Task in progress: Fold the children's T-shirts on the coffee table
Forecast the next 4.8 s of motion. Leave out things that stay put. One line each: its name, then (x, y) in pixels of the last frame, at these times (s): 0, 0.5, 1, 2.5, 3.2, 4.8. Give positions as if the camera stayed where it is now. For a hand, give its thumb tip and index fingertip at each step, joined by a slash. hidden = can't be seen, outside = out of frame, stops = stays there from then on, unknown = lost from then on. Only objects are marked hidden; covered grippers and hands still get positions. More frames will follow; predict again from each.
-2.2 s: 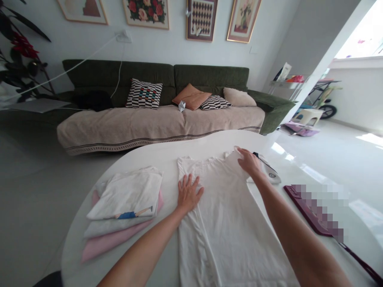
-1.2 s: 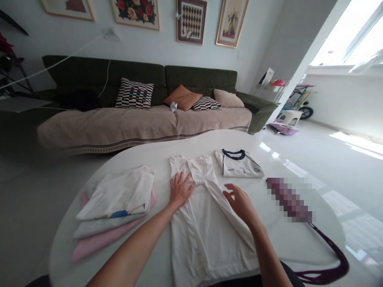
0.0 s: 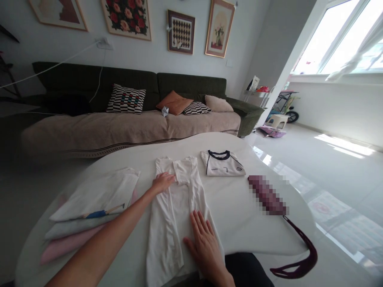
white T-shirt with pink print and rainbow: (180, 211) (183, 204) (184, 202) (179, 205) (182, 209) (171, 245)
left hand: (174, 178)/(173, 176) (195, 158)/(193, 157) (196, 155)/(194, 157) (189, 157)/(188, 154) (193, 214)/(190, 194) outside/(146, 280)

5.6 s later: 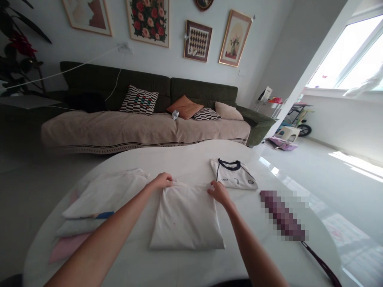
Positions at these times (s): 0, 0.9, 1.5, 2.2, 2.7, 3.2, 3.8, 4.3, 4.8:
white T-shirt with pink print and rainbow: (188, 215) (187, 224) (186, 221) (188, 230) (188, 246) (187, 252) (184, 255) (188, 260) outside
left hand: (174, 184)/(174, 181) (148, 239)/(152, 237) (176, 259)/(180, 237) (194, 230)/(193, 213) (193, 229)/(199, 216) outside/(197, 267) outside/(150, 282) outside outside/(188, 272)
right hand: (210, 190)/(210, 186) (233, 271)/(218, 257) (216, 245)/(209, 228) (200, 254)/(200, 231) (185, 270)/(190, 243) (199, 286)/(206, 254) (221, 254)/(219, 255) (226, 253)/(225, 252) unknown

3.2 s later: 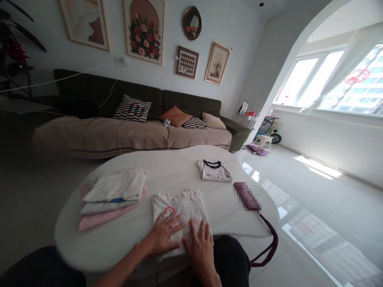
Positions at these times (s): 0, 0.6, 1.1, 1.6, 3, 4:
white T-shirt with pink print and rainbow: (180, 219) (178, 224) (180, 224) (193, 233) (215, 171) (215, 171)
white T-shirt with blue cartoon print: (117, 187) (117, 187) (117, 187) (117, 187) (117, 187) (171, 226)
left hand: (180, 248)/(186, 224) (154, 251)/(153, 243) (156, 254)/(153, 245) (174, 234)/(181, 225) (172, 187)/(171, 183) (161, 286)/(172, 260)
right hand: (188, 239)/(193, 221) (203, 220)/(202, 221) (206, 217)/(206, 219) unknown

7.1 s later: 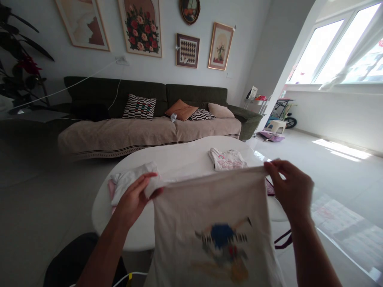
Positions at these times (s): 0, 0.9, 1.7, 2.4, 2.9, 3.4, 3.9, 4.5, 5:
white T-shirt with blue cartoon print: (212, 235) (195, 197) (196, 200) (200, 198) (193, 200) (194, 199) (193, 197) (197, 196) (194, 196)
left hand: (148, 182)/(150, 178) (167, 226)/(171, 226) (187, 195)/(187, 185) (188, 194)/(187, 185) (188, 194)/(187, 184) (188, 195)/(187, 184) (189, 194)/(186, 183) (189, 195)/(186, 185) (170, 168)/(170, 166)
right hand: (273, 169)/(274, 168) (233, 211)/(230, 210) (223, 192)/(222, 191) (228, 161)/(228, 161) (178, 172)/(181, 171) (186, 167)/(185, 160) (194, 165)/(200, 161) (215, 191)/(220, 183) (216, 194)/(219, 184)

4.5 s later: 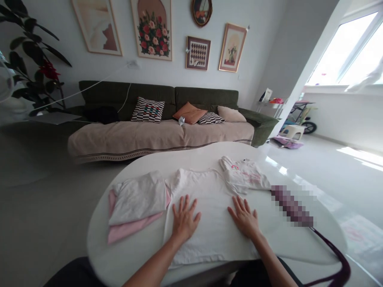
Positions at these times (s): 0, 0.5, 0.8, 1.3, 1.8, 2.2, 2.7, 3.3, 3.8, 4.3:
white T-shirt with blue cartoon print: (209, 215) (205, 216) (202, 218) (200, 215) (201, 216) (202, 215) (206, 218) (206, 215) (209, 214) (212, 217)
left hand: (200, 215)/(197, 201) (178, 180)/(178, 176) (179, 180)/(177, 179) (170, 171)/(166, 165) (179, 177)/(179, 173) (195, 184)/(191, 176) (208, 198)/(205, 187) stops

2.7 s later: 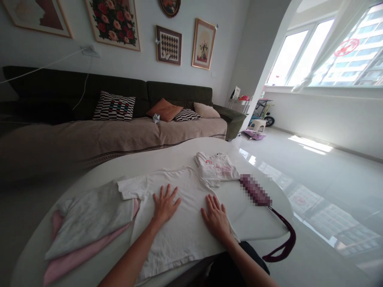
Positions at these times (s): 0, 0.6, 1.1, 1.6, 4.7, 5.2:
right hand: (204, 210)/(207, 197) (179, 185)/(180, 177) (195, 171)/(196, 164) (217, 173)/(220, 175) (254, 244)/(247, 234) (253, 240)/(247, 229)

